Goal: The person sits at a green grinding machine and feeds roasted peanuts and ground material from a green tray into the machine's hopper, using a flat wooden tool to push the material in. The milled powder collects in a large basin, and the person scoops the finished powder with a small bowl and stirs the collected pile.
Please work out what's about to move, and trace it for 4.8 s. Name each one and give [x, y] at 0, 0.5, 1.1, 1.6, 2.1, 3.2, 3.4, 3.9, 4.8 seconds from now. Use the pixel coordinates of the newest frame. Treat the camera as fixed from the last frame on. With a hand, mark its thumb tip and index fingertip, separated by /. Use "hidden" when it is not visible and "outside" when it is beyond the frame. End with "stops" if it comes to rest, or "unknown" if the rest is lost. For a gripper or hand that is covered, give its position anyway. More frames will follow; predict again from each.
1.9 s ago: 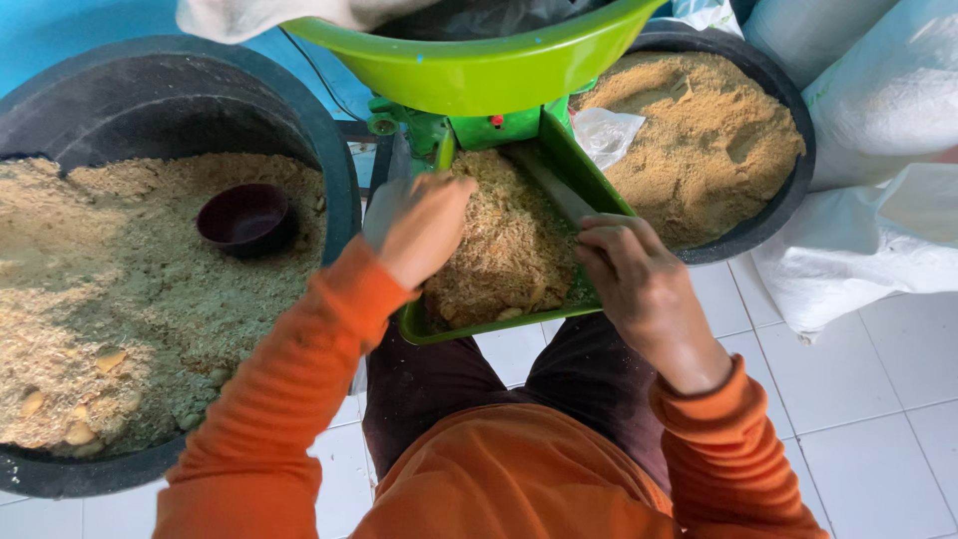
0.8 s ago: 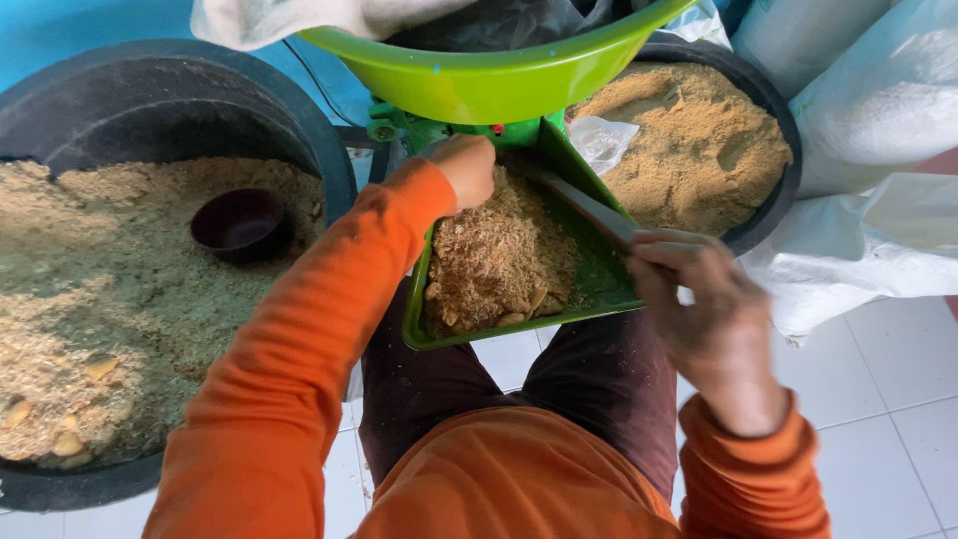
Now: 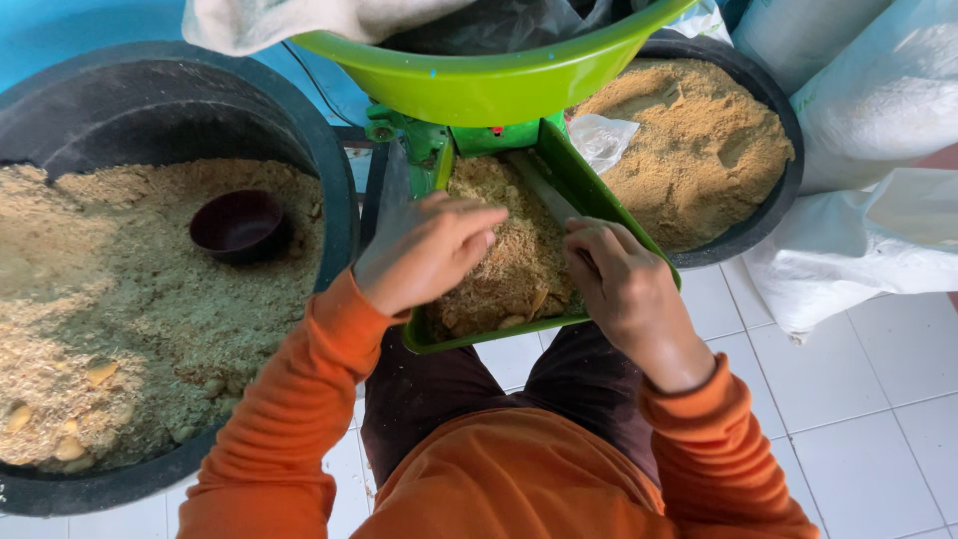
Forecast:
flat wooden stick: [557, 205] [746, 277] [722, 289] [567, 215] [736, 284] [568, 204] [612, 219] [651, 261] [632, 225]
left hand: [493, 236]/[507, 222] [539, 305]/[558, 306] [502, 239]/[515, 225] [440, 316]/[453, 304] [433, 317]/[441, 316] [449, 309]/[452, 303] [471, 231]/[464, 235] [472, 209]/[470, 211] [444, 304]/[446, 290]
right hand: [568, 259]/[575, 243] [815, 373]/[829, 348] [802, 361]/[833, 344] [585, 270]/[596, 259] [786, 362]/[810, 347] [588, 253]/[598, 239] [648, 264]/[666, 253] [701, 318]/[723, 310] [696, 285]/[710, 266]

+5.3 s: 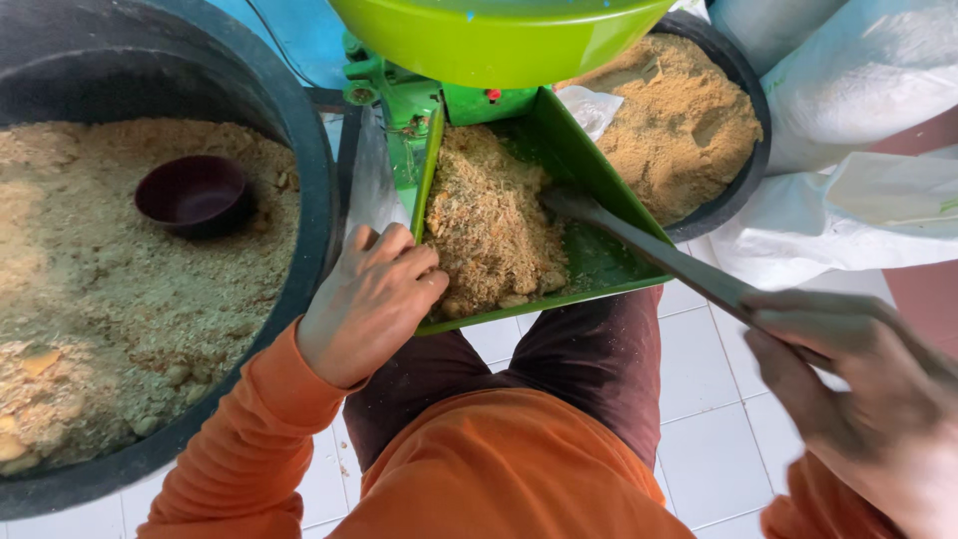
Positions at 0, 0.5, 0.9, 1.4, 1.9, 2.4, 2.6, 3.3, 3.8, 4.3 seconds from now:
flat wooden stick: [681, 266] [575, 176] [589, 186] [697, 243] [622, 219] [565, 178] [645, 206] [564, 184] [644, 227] [630, 197]
left hand: [419, 294]/[425, 294] [430, 281]/[439, 271] [426, 269]/[443, 258] [499, 153]/[502, 147] [442, 263]/[438, 264] [427, 275]/[428, 276] [422, 269]/[430, 256] [439, 249]/[441, 226] [464, 157]/[462, 160] [436, 211]/[433, 201]
right hand: [744, 340]/[770, 321] [599, 219]/[616, 208] [611, 234]/[626, 226] [780, 307]/[802, 296] [649, 274]/[667, 261] [584, 229]/[595, 211] [705, 266]/[728, 252] [585, 233]/[596, 218] [694, 285]/[716, 271] [694, 256]/[716, 247]

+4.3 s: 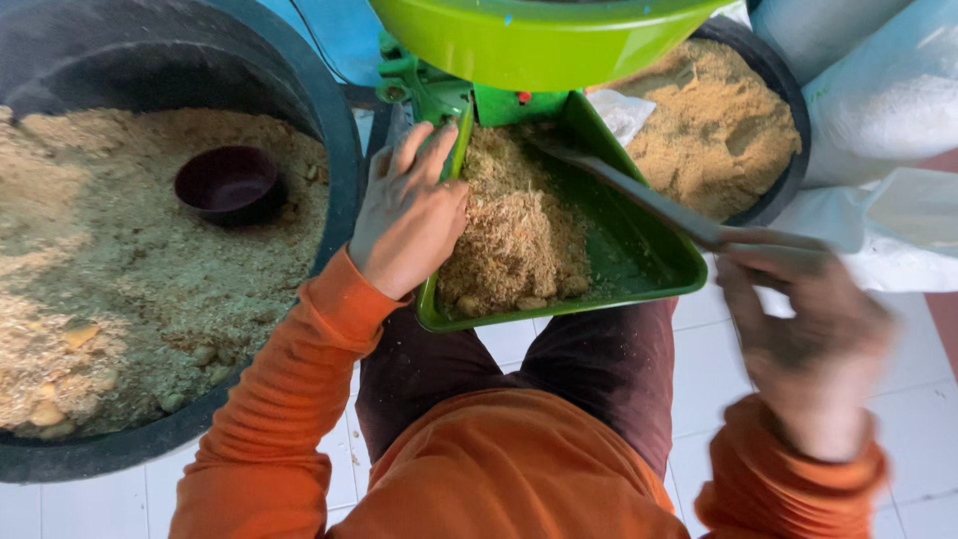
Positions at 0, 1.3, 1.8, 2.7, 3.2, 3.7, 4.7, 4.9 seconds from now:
flat wooden stick: [659, 205] [649, 223] [689, 216] [644, 240] [776, 240] [720, 207] [602, 183] [688, 220]
left hand: [461, 210]/[458, 200] [462, 229]/[457, 237] [497, 174]/[500, 175] [481, 278]/[472, 280] [540, 262]/[560, 246] [499, 201]/[523, 191] [489, 169]/[487, 171] [489, 166]/[501, 163]
right hand: [722, 268]/[747, 260] [724, 280]/[756, 266] [781, 273]/[820, 266] [721, 272]/[764, 265] [896, 308]/[929, 305] [814, 268]/[851, 265] [644, 238]/[666, 226] [752, 268]/[797, 268]

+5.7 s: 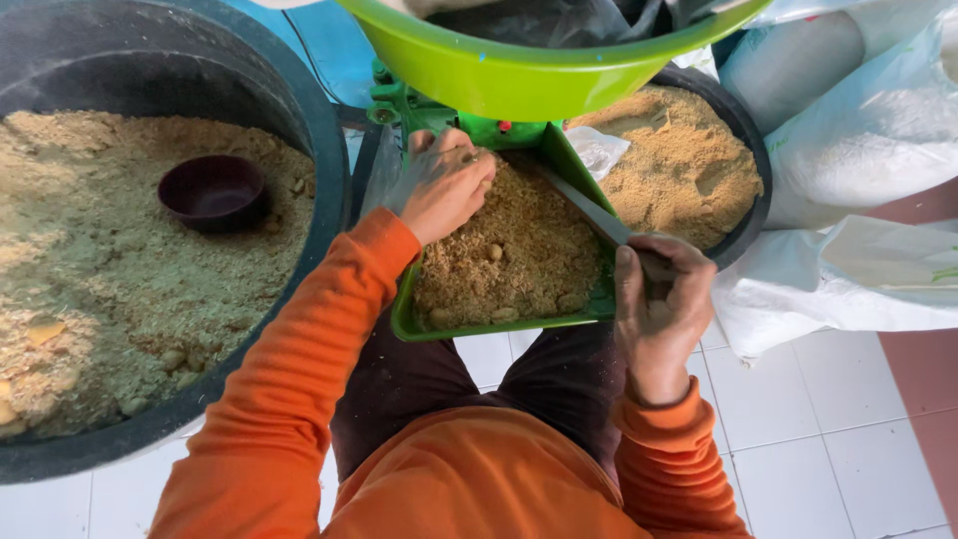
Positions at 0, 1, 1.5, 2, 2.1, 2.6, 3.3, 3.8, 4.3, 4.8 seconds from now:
flat wooden stick: [596, 214] [655, 227] [624, 239] [592, 234] [597, 236] [659, 269] [645, 243] [616, 249] [607, 243] [589, 216]
left hand: [484, 187]/[481, 182] [483, 195]/[485, 183] [480, 195]/[490, 180] [480, 193]/[492, 174] [481, 192]/[492, 175] [497, 177]/[503, 169] [482, 253]/[492, 253] [489, 209]/[490, 174] [490, 262]/[491, 227] [487, 266]/[493, 238]
right hand: [632, 256]/[664, 249] [727, 269]/[790, 264] [666, 290]/[718, 284] [627, 286]/[664, 288] [622, 282]/[655, 284] [719, 310]/[756, 325] [708, 309]/[743, 314] [647, 309]/[677, 304] [637, 284]/[669, 285] [613, 269]/[635, 258]

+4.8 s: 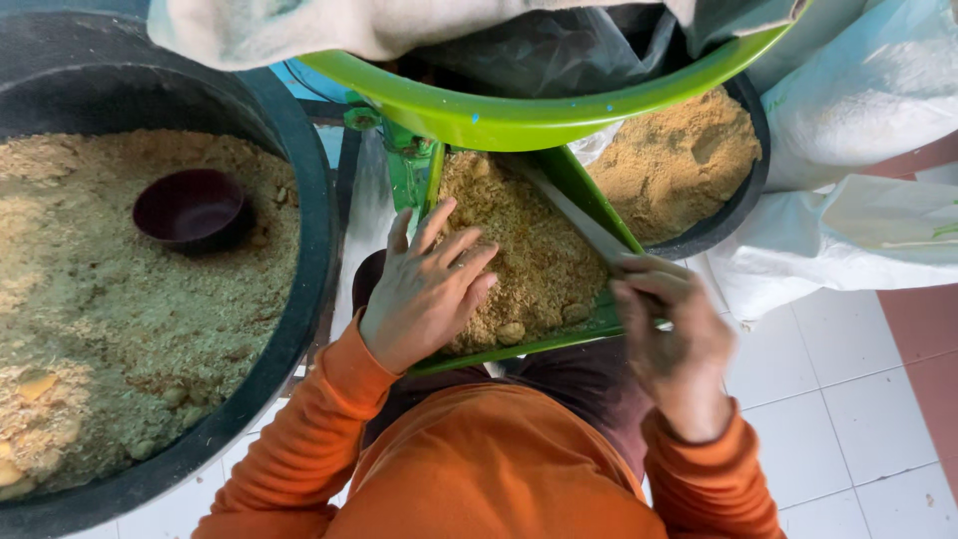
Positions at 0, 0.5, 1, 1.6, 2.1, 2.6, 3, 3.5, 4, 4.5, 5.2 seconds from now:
flat wooden stick: [593, 232] [765, 332] [614, 250] [589, 254] [587, 237] [626, 238] [663, 327] [630, 320] [624, 298] [618, 273] [593, 243]
left hand: [488, 282]/[492, 252] [510, 249]/[525, 230] [474, 268]/[484, 236] [473, 262]/[478, 232] [469, 254]/[473, 232] [471, 273]/[476, 236] [448, 305]/[461, 284] [466, 326]/[465, 324] [462, 292]/[465, 262] [481, 269]/[482, 237] [458, 331]/[457, 320]
right hand: [621, 286]/[645, 276] [809, 415]/[859, 412] [669, 311]/[704, 309] [628, 312]/[658, 314] [618, 286]/[635, 285] [678, 301]/[722, 284] [624, 338]/[642, 302] [604, 334]/[603, 311] [626, 310]/[615, 271] [657, 351]/[649, 308] [621, 300]/[616, 262]

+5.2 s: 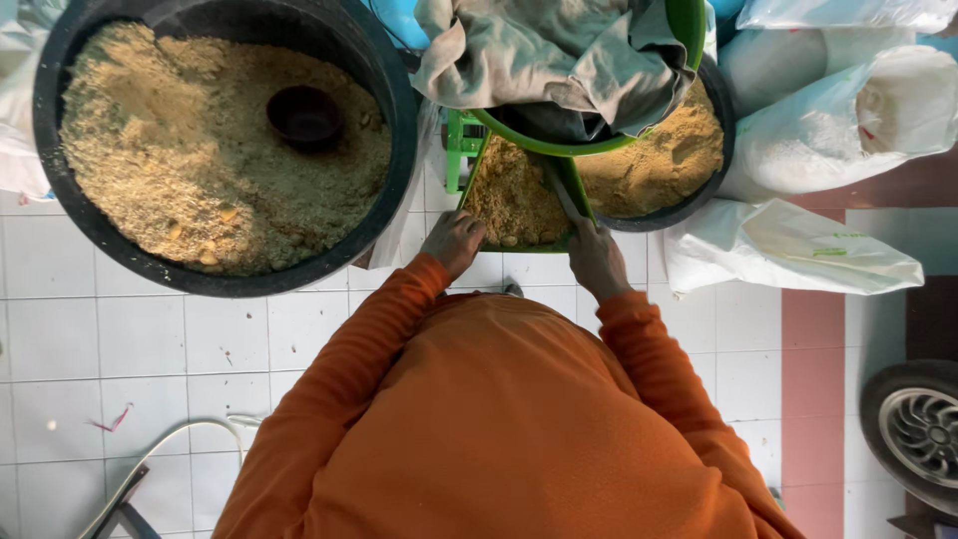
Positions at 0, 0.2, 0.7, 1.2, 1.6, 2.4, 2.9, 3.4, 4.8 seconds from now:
flat wooden stick: [567, 204] [568, 195] [582, 239] [612, 270] [575, 222] [563, 204] [585, 220] [571, 209] [572, 210]
left hand: [478, 237]/[479, 231] [483, 238]/[481, 232] [476, 231]/[477, 226] [486, 255]/[496, 241] [509, 260]/[504, 241] [506, 263]/[511, 242] [501, 253]/[506, 242] [500, 251]/[496, 237] [505, 261]/[504, 253]
right hand: [574, 239]/[578, 217] [577, 229]/[580, 207] [592, 281]/[597, 258] [634, 312]/[632, 287] [582, 259]/[585, 233] [565, 235]/[568, 206] [604, 261]/[606, 238] [576, 244]/[583, 217] [579, 243]/[583, 217]

